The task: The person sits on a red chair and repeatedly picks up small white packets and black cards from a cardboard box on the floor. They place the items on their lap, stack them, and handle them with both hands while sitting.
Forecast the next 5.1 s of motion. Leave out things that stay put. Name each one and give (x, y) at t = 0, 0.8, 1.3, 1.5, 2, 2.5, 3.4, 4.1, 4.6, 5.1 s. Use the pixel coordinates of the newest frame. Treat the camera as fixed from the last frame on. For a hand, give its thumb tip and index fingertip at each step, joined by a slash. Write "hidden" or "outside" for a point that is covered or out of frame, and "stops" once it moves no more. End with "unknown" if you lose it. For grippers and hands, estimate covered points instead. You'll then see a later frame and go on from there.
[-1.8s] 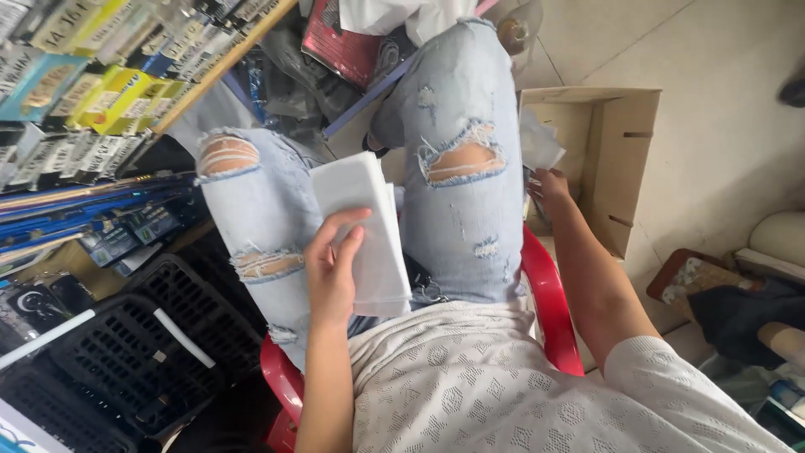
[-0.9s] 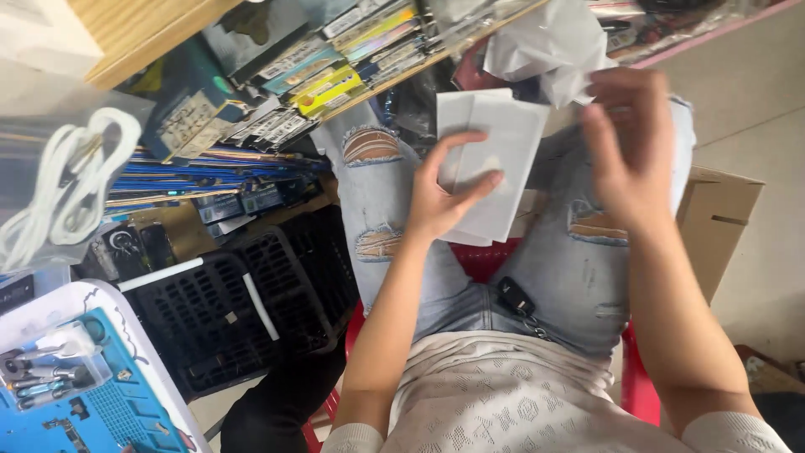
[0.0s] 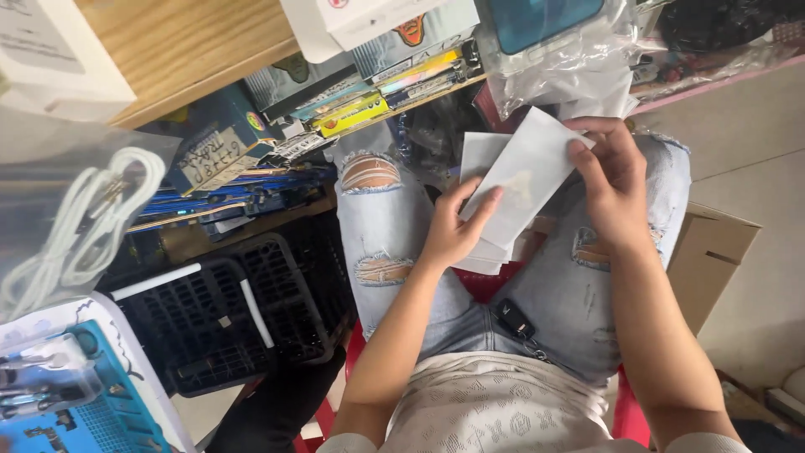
stack of white sleeves: (483, 189) (490, 189) (487, 181) (487, 187) (484, 195) (474, 193) (475, 193) (481, 195) (483, 195) (472, 202)
white paper sleeve: (522, 179) (523, 200) (520, 196) (523, 198) (508, 200) (501, 195) (499, 193) (508, 197) (508, 200) (493, 194)
black screen protector card: hidden hidden (566, 134) (633, 117) (581, 141) (544, 139) (541, 138) (551, 142) (554, 144) (527, 128)
left hand: (508, 195)/(506, 194) (521, 206)/(515, 202) (507, 204)/(515, 193) (505, 203)/(510, 200) (494, 197)/(508, 189) (489, 192)/(500, 195) (491, 193)/(497, 182) (497, 196)/(509, 192) (499, 197)/(511, 195) (480, 184)/(489, 176)
right hand: (576, 143)/(569, 124) (564, 152)/(557, 164) (577, 141)/(572, 137) (683, 118)/(690, 82) (620, 128)/(614, 100) (551, 157)/(554, 112) (514, 203)/(494, 159) (544, 164)/(546, 115) (577, 139)/(600, 84) (520, 206)/(501, 195)

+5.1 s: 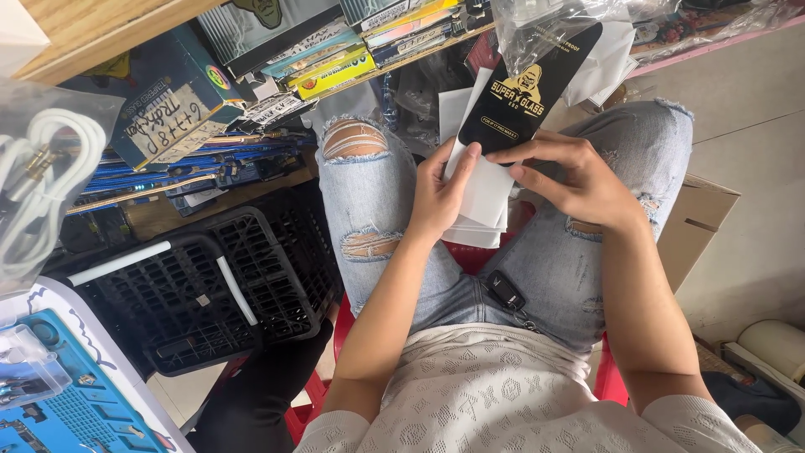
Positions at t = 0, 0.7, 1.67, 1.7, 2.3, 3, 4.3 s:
white paper sleeve: (488, 161) (504, 168) stops
black screen protector card: (528, 88) (553, 105) stops
left hand: (475, 151)/(483, 142) (500, 160)/(508, 150) (494, 161)/(504, 163) (493, 159)/(502, 162) (499, 159)/(505, 149) (493, 162)/(501, 169) (496, 160)/(503, 147)
right hand: (518, 175)/(498, 162) (601, 95)/(624, 39) (564, 116)/(554, 70) (552, 126)/(531, 84) (580, 101)/(586, 44) (581, 95)/(625, 30) (566, 111)/(575, 58)

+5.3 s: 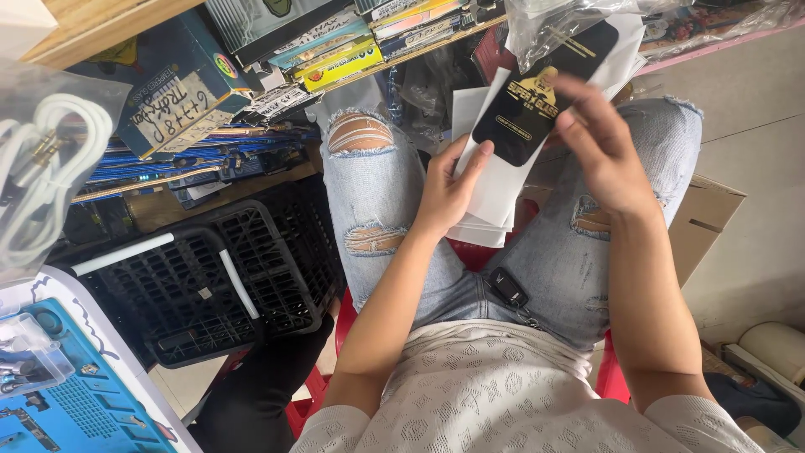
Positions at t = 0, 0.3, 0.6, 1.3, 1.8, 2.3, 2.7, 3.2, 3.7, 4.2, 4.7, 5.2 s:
stack of white sleeves: (470, 161) (482, 167) (477, 165) (482, 163) (484, 142) (482, 140) (483, 140) (487, 141) (478, 139) (485, 130) (501, 164) (492, 165)
white paper sleeve: (501, 159) (510, 167) (505, 162) (513, 169) (495, 192) (507, 192) (502, 194) (504, 197) (498, 191) (498, 190) (784, 165) (617, 223)
black screen protector card: (543, 93) (562, 103) (557, 98) (567, 100) (579, 93) (582, 84) (575, 96) (563, 111) (521, 122) hidden hidden hidden
left hand: (486, 151)/(495, 142) (500, 159)/(512, 158) (496, 155)/(509, 149) (510, 166)/(518, 156) (492, 149)/(506, 163) (496, 153)/(509, 162) (496, 152)/(486, 181) (502, 159)/(513, 166) (491, 149)/(502, 156) (492, 147)/(502, 145) (495, 147)/(507, 151) (499, 158)/(498, 152)
right hand: (561, 117)/(548, 82) (567, 106)/(591, 42) (517, 169)/(488, 140) (580, 100)/(575, 77) (591, 97)/(595, 76) (596, 96)/(602, 65) (589, 104)/(586, 84) (580, 102)/(609, 50) (537, 134)/(532, 110) (529, 148)/(520, 130) outside (636, 238)/(636, 240)

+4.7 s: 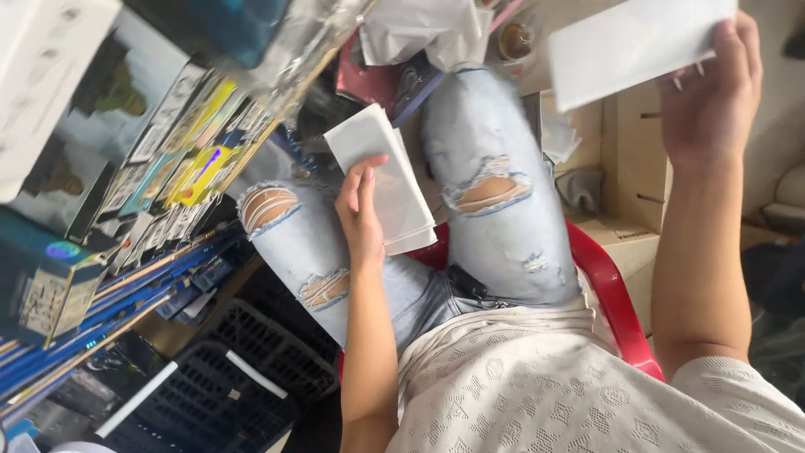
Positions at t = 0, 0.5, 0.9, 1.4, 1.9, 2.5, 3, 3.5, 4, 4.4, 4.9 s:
stack of white sleeves: (385, 179) (385, 181) (389, 176) (392, 177) (375, 184) (350, 193) (347, 186) (344, 175) (349, 175) (354, 168) (354, 188)
white paper sleeve: (642, 48) (581, 150) (549, 136) (551, 123) hidden hidden hidden hidden hidden hidden hidden
white paper sleeve: hidden hidden hidden hidden hidden (377, 165) (376, 174) (381, 175) (389, 174) (395, 174) (383, 172)
black screen protector card: hidden hidden hidden hidden hidden hidden hidden hidden (390, 98) (419, 79) (466, 28)
left hand: (368, 169)/(387, 164) (386, 172)/(386, 166) (387, 168)/(386, 163) (387, 172)/(392, 163) (379, 178)/(381, 170) (358, 182)/(329, 149) (368, 174)/(379, 169) (371, 171)/(381, 175) (368, 183)/(388, 180) (374, 183)/(392, 173) (356, 178)/(374, 160)
right hand: (720, 29)/(713, 26) (606, 155)/(608, 157) (558, 162)/(564, 156) (581, 127)/(571, 121) (439, 107)/(431, 96) (385, 110)/(384, 95) (388, 111)/(370, 106) (390, 120)/(384, 125) (405, 79)/(410, 87) (439, 47)/(435, 51) outside

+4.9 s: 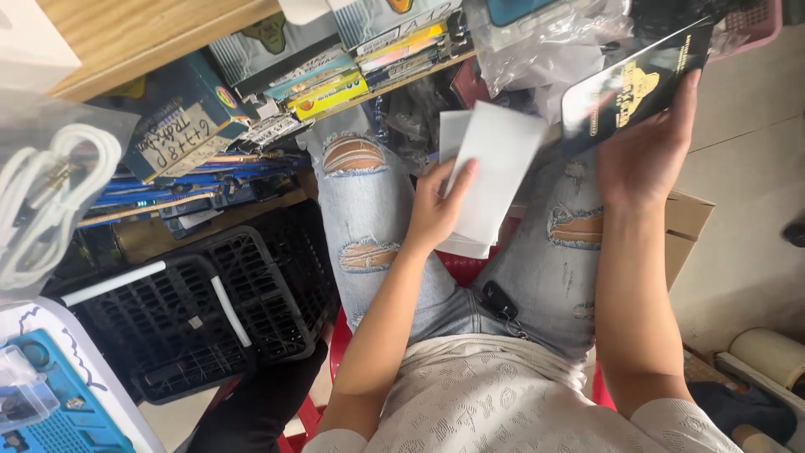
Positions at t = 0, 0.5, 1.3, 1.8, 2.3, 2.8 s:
stack of white sleeves: (458, 176) (461, 187) (446, 179) (453, 184) (448, 179) (441, 180)
white paper sleeve: (493, 174) (487, 179) (474, 173) (482, 177) (477, 172) (467, 169)
black screen protector card: (635, 88) (545, 118) (513, 120) (527, 122) (517, 116) (500, 112)
left hand: (471, 168)/(484, 160) (467, 169)/(484, 172) (460, 158)/(476, 156) (474, 164)/(487, 159) (464, 158)/(478, 150) (448, 155)/(450, 180)
right hand: (691, 74)/(665, 39) (600, 90)/(587, 78) (490, 163)/(476, 121) (557, 105)/(576, 51) (505, 154)/(478, 128) (492, 174)/(469, 137)

